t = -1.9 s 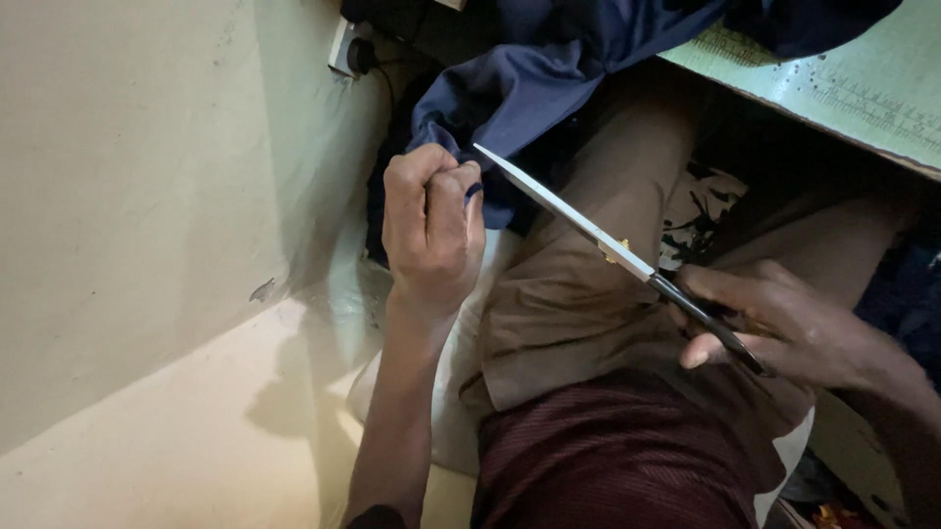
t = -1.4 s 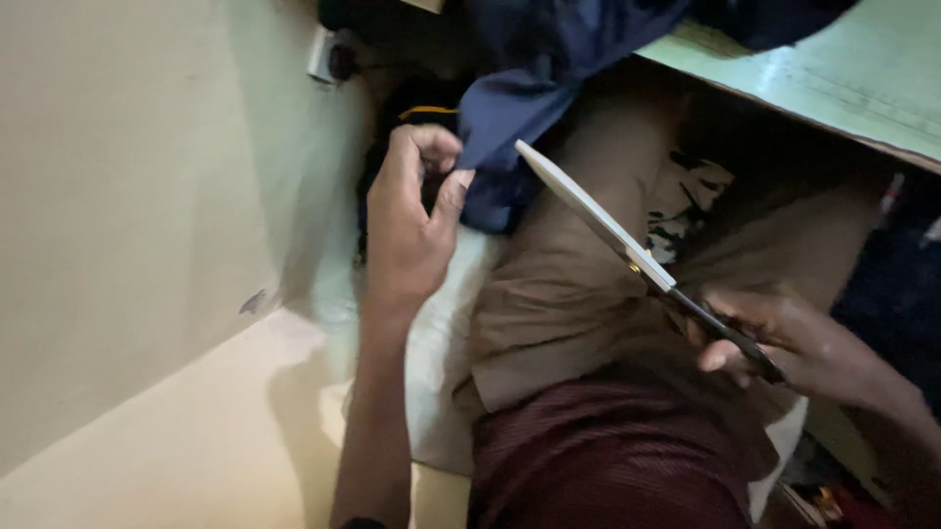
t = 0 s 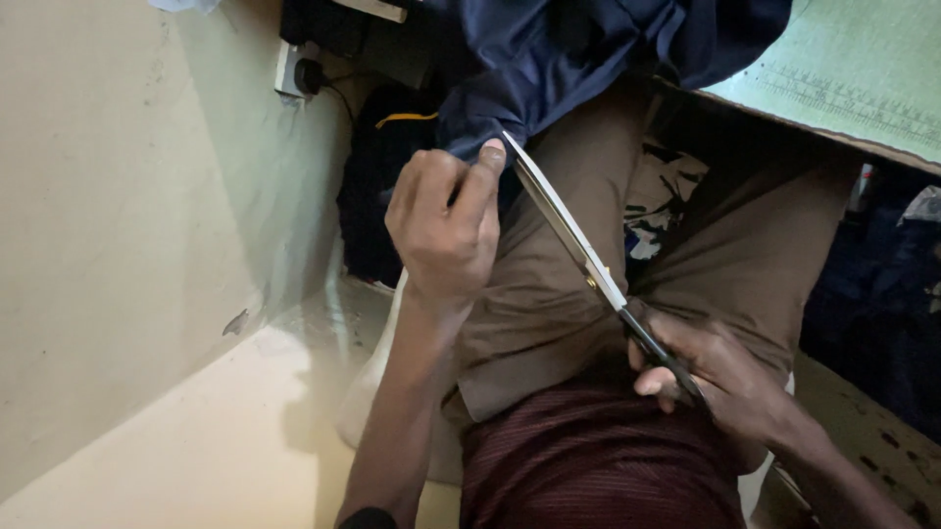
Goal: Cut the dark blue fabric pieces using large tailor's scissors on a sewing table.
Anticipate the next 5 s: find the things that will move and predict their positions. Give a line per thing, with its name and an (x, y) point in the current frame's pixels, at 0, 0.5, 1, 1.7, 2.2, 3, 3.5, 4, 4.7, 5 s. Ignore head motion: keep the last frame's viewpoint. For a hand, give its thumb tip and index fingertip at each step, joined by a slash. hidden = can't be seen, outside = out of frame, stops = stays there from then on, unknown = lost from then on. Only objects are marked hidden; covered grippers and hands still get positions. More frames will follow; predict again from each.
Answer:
large tailor's scissors with black handles: (598, 273) (626, 271) (584, 249) (602, 244) (716, 246) (661, 258) (571, 290) (583, 281) (590, 253) (588, 235)
bunch of dark blue fabric pieces: (551, 51) (569, 48) (517, 41) (504, 60) (595, 34) (518, 66) (506, 86) (497, 87) (507, 70) (479, 74)
left hand: (488, 146)/(491, 157) (535, 162)/(535, 107) (437, 152)/(445, 160) (411, 154)/(423, 162) (516, 182)/(527, 183) (460, 162)/(449, 159) (464, 168)/(463, 180) (457, 163)/(462, 184) (457, 136)/(462, 132) (437, 137)/(447, 161)
right hand: (631, 383)/(641, 375) (659, 372)/(659, 377) (638, 352)/(624, 337) (658, 345)/(672, 334) (747, 356)/(706, 352) (681, 365)/(668, 367) (625, 393)/(600, 395) (628, 392)/(634, 380) (631, 351)/(620, 350) (637, 334)/(644, 324)

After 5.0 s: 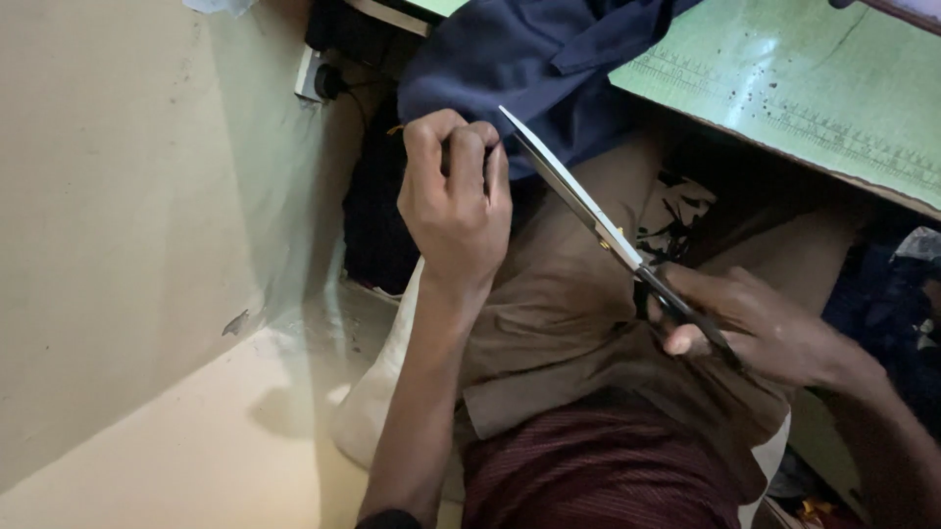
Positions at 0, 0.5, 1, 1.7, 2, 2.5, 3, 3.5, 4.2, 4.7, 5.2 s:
large tailor's scissors with black handles: (613, 238) (631, 241) (700, 256) (649, 293) (631, 287) (628, 291) (628, 292) (628, 288) (626, 288) (678, 290) (669, 287)
bunch of dark blue fabric pieces: (529, 66) (546, 48) outside (603, 24) (602, 41) (598, 41) (602, 42) (599, 45) (595, 44) (594, 35) (642, 66)
left hand: (480, 126)/(488, 151) (481, 130)/(486, 143) (551, 132)/(537, 151) (568, 135)/(567, 121) (557, 140)/(569, 144) (570, 136)/(565, 153) (564, 142)/(571, 137) (558, 135)/(562, 130) (554, 129)/(564, 115) (563, 109)/(565, 95) (535, 183)/(573, 106)
right hand: (659, 339)/(663, 330) (682, 335)/(701, 339) (732, 364)/(704, 365) (696, 404)/(638, 395) (680, 396)/(634, 388) (667, 403)/(639, 399) (659, 393)/(648, 399) (675, 395)/(647, 402) (655, 390)/(653, 399) (712, 388)/(678, 397) (699, 397)/(671, 397)

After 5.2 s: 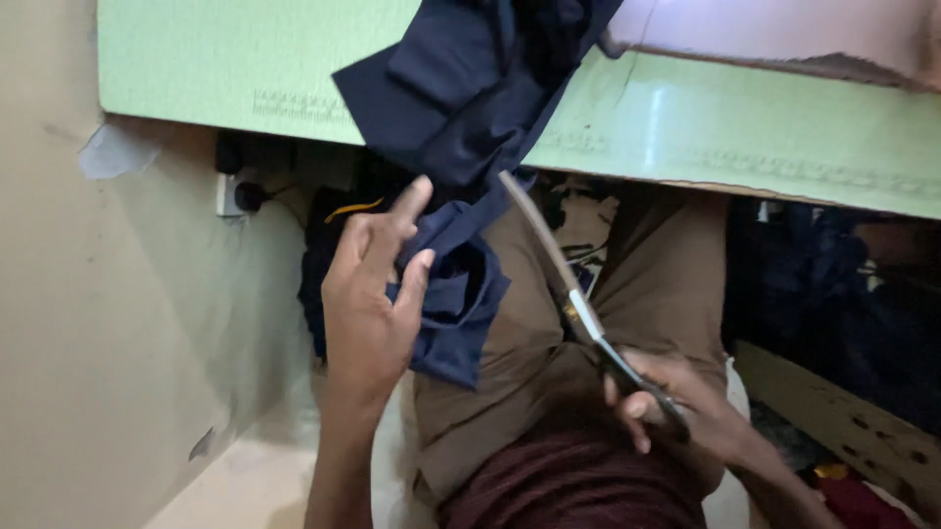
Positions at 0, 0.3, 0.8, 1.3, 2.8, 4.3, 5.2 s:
large tailor's scissors with black handles: (579, 306) (567, 308) (521, 319) (534, 306) (552, 324) (542, 282) (578, 272)
bunch of dark blue fabric pieces: (470, 140) (469, 138) (437, 174) (418, 170) (436, 139) (408, 138) (401, 138)
left hand: (419, 252)/(421, 186) (431, 260)/(433, 250) (375, 253)/(388, 261) (370, 246)/(380, 271) (434, 239)/(417, 223) (398, 208)/(406, 215) (416, 228)/(416, 197)
right hand: (625, 403)/(612, 407) (611, 400)/(608, 410) (577, 412)/(577, 397) (594, 397)/(613, 382) (613, 422)/(605, 412) (601, 368)/(598, 359) (632, 359)/(647, 361)

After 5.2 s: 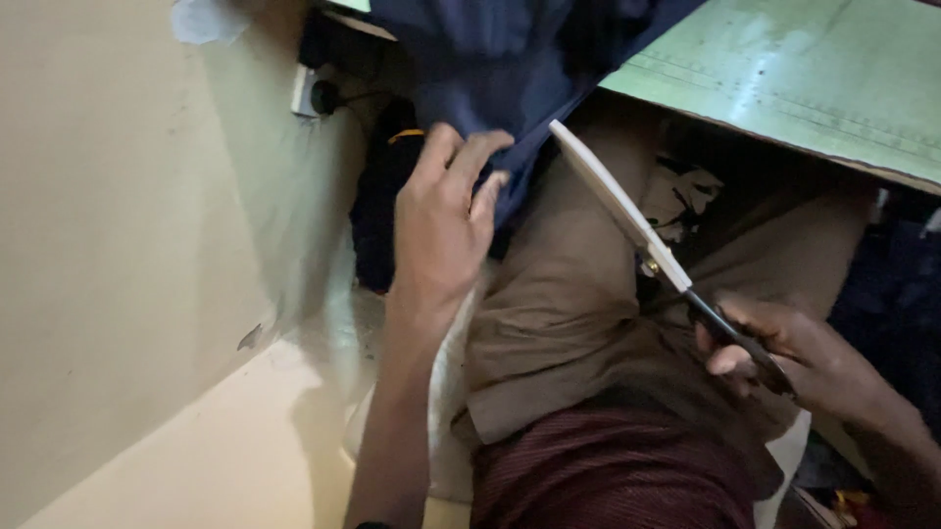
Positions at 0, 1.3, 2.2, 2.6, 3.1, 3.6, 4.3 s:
large tailor's scissors with black handles: (660, 259) (646, 292) (669, 297) (642, 269) (634, 255) (644, 281) (679, 291)
bunch of dark blue fabric pieces: (507, 66) (590, 52) (596, 42) (567, 35) (534, 43) (530, 37) outside
left hand: (498, 177)/(509, 140) (557, 156)/(562, 168) (564, 142)/(586, 130) (530, 120)/(536, 128) (490, 144)/(500, 159) (473, 160)/(511, 117) (541, 160)/(546, 120)
right hand: (705, 365)/(714, 369) (713, 402)/(674, 405) (703, 406)/(678, 406) (694, 378)/(663, 368) (682, 360)/(692, 355) (693, 389)/(709, 384) (707, 410)/(692, 401)

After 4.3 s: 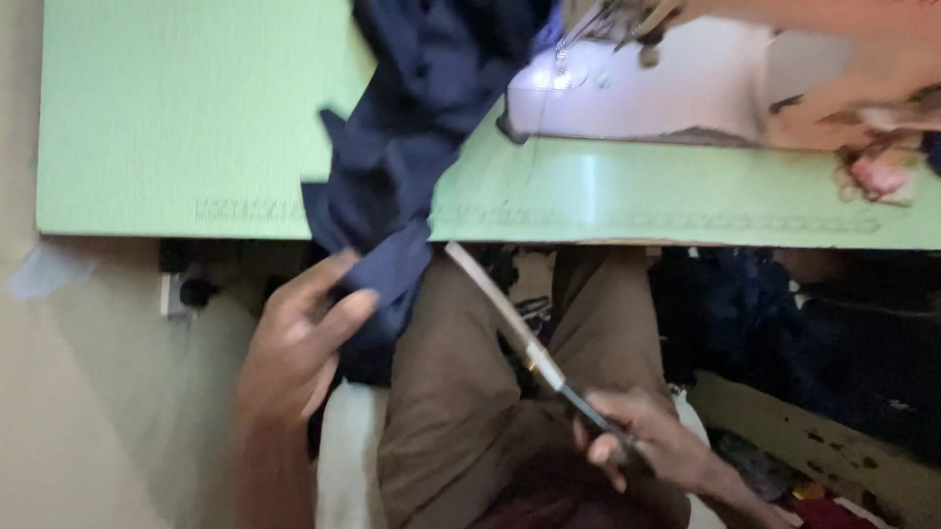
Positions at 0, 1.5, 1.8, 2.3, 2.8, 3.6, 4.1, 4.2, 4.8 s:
large tailor's scissors with black handles: (537, 356) (500, 374) (519, 364) (486, 337) (495, 328) (568, 327) (564, 332) (549, 350) (519, 360)
bunch of dark blue fabric pieces: (409, 140) (375, 228) (376, 229) (355, 228) (348, 227) (425, 177) (413, 193) (405, 215) (401, 234)
left hand: (370, 295)/(374, 262) (367, 296)/(370, 308) (369, 294)/(367, 285) (347, 291)/(357, 297) (338, 288)/(342, 290) (434, 274)/(432, 275) (416, 297)/(413, 290) (411, 291)/(418, 282) (406, 279)/(413, 283)
right hand: (587, 451)/(586, 447) (554, 457)/(565, 457) (579, 438)/(573, 455) (547, 413)/(543, 405) (556, 402)/(573, 389) (604, 411)/(612, 420) (604, 420)/(615, 428) (594, 435)/(605, 437) (580, 439)/(570, 444)

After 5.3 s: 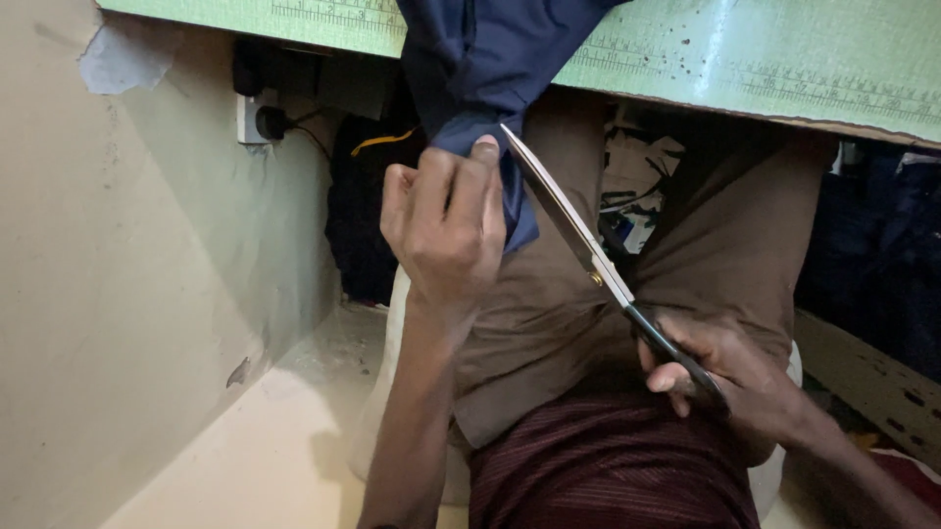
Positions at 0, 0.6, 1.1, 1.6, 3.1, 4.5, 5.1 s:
large tailor's scissors with black handles: (604, 270) (605, 237) (603, 219) (617, 243) (628, 256) (733, 129) (735, 128)
bunch of dark blue fabric pieces: (482, 71) (469, 48) (453, 44) (455, 33) (508, 21) (523, 83) (527, 95)
left hand: (487, 139)/(491, 148) (479, 113)/(470, 106) (449, 112)/(458, 120) (453, 126)/(468, 91) (535, 111)/(532, 128) (463, 209)/(451, 205) (492, 214)/(485, 200)
right hand: (648, 377)/(656, 385) (663, 340)/(638, 332) (656, 318)/(668, 312) (669, 344)/(687, 343) (663, 373)/(661, 363) (776, 226)/(746, 256) (759, 216)/(736, 248)

